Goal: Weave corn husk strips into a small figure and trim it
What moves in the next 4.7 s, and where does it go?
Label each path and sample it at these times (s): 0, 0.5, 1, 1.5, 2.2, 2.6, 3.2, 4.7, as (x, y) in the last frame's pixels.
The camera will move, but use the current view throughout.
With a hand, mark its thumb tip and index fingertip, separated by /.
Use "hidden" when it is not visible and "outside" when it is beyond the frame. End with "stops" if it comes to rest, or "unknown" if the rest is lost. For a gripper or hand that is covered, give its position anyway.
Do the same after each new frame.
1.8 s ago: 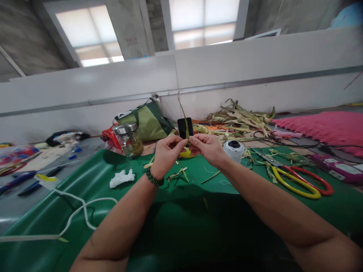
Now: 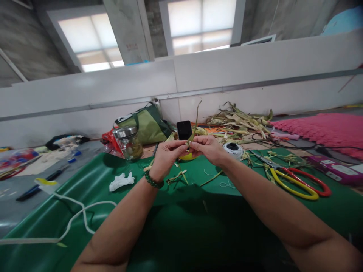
long folded corn husk strip: (192, 137) (190, 142) (190, 140) (221, 214) (262, 233) (271, 241) (280, 247) hidden
scissors with red and yellow handles: (286, 175) (286, 175) (284, 173) (345, 175) outside outside outside (344, 191)
thin curved husk sliver: hidden hidden hidden outside outside outside outside (300, 209)
left hand: (192, 146)/(189, 142) (191, 145)/(187, 145) (195, 142)/(188, 143) (234, 221)/(220, 211) (273, 241)/(255, 232) (286, 253)/(266, 241) (289, 259)/(275, 252) (246, 268)/outside
right hand: (187, 144)/(190, 149) (189, 143)/(193, 153) (296, 175)/(288, 176) (315, 179)/(313, 165) outside outside outside (282, 199)/(280, 202)

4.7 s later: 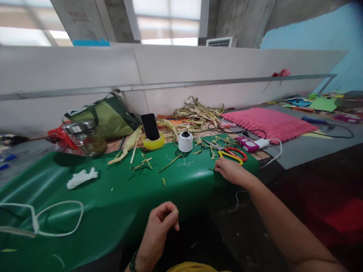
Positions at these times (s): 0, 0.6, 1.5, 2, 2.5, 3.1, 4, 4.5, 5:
long folded corn husk strip: hidden hidden hidden hidden hidden (164, 207) (152, 139) hidden hidden
small woven corn husk figure: (143, 165) (143, 165) (143, 165) (143, 165) (143, 165) (143, 165) (143, 165) (148, 153) (145, 153)
straight green husk strip: (170, 163) (170, 163) (167, 171) (175, 161) (181, 155) (181, 155) hidden hidden hidden
short green husk offcut: (164, 181) (164, 181) (176, 198) hidden hidden hidden hidden hidden hidden
left hand: (181, 210)/(175, 219) (165, 216)/(160, 227) (172, 219)/(166, 229) (179, 222)/(173, 234) (173, 222)/(170, 232) (162, 204)/(162, 206) (141, 162)/(137, 163) (152, 156)/(152, 153) (151, 158)/(154, 157)
right hand: (215, 168)/(215, 171) (221, 187)/(221, 186) (180, 197)/(172, 200) (200, 148)/(197, 147) (225, 162)/(219, 160) (166, 215)/(165, 207) (153, 141)/(156, 143) (150, 147)/(152, 148) (149, 151)/(151, 153)

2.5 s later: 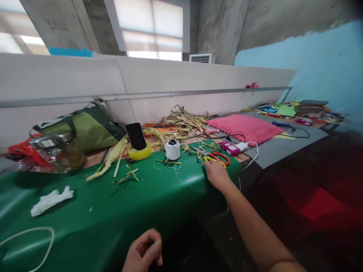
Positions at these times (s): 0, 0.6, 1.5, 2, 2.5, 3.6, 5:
long folded corn husk strip: hidden (150, 222) (136, 150) hidden hidden hidden hidden
small woven corn husk figure: (128, 178) (128, 178) (128, 178) (133, 165) (130, 165) (129, 165) (131, 178)
left hand: (160, 237)/(158, 250) (147, 219)/(148, 221) (125, 175)/(122, 176) (138, 167)/(138, 164) (136, 170)/(139, 168) (135, 172)/(139, 167) (136, 168)/(139, 170)
right hand: (211, 167)/(206, 165) (151, 231)/(151, 221) (138, 152)/(141, 154) (135, 158)/(138, 159) (134, 162)/(136, 164) (132, 164)/(133, 167) (135, 164)/(138, 165)

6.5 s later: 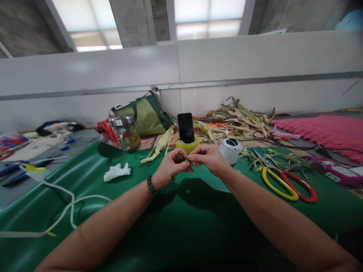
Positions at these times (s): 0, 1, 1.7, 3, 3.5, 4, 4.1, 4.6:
small woven corn husk figure: (184, 162) (184, 162) (171, 151) (168, 156) outside outside outside (219, 260)
spool of white thread: (231, 150) (231, 150) (231, 150) hidden (235, 161) stops
left hand: (195, 164)/(186, 159) (194, 160)/(190, 160) (177, 145)/(175, 146) (177, 146)/(173, 145) outside/(217, 267) outside/(231, 267) outside (236, 259)/(219, 245)
right hand: (187, 157)/(191, 158) (184, 156)/(190, 161) (223, 165)/(222, 168) unknown

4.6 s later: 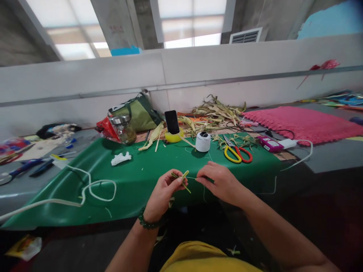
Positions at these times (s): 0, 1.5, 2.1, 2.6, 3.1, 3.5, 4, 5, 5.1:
small woven corn husk figure: (181, 181) (185, 192) (186, 198) (185, 198) (185, 202) (186, 201) (168, 160) (174, 150) (174, 153)
left hand: (186, 177)/(183, 179) (190, 191)/(186, 189) (186, 198)/(188, 197) (187, 199)/(188, 200) (188, 202)/(187, 203) (189, 199)/(187, 200) (169, 159)/(168, 160) (172, 141)/(171, 145) (174, 143)/(171, 147)
right hand: (196, 177)/(198, 182) (194, 194)/(194, 201) (192, 199)/(195, 207) (192, 198)/(193, 206) (192, 200)/(190, 207) (190, 197)/(189, 203) (176, 160)/(172, 164) (172, 144)/(176, 145) (172, 146)/(176, 147)

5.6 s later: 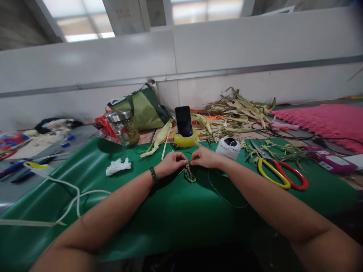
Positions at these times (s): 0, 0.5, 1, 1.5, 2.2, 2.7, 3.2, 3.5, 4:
right hand: (191, 163)/(194, 165) (186, 155)/(186, 158) (190, 159)/(191, 165) (190, 162)/(189, 164) (189, 162)/(186, 162) (190, 162)/(189, 163) (190, 161)/(189, 165) (187, 160)/(189, 164) (194, 164)/(195, 167)

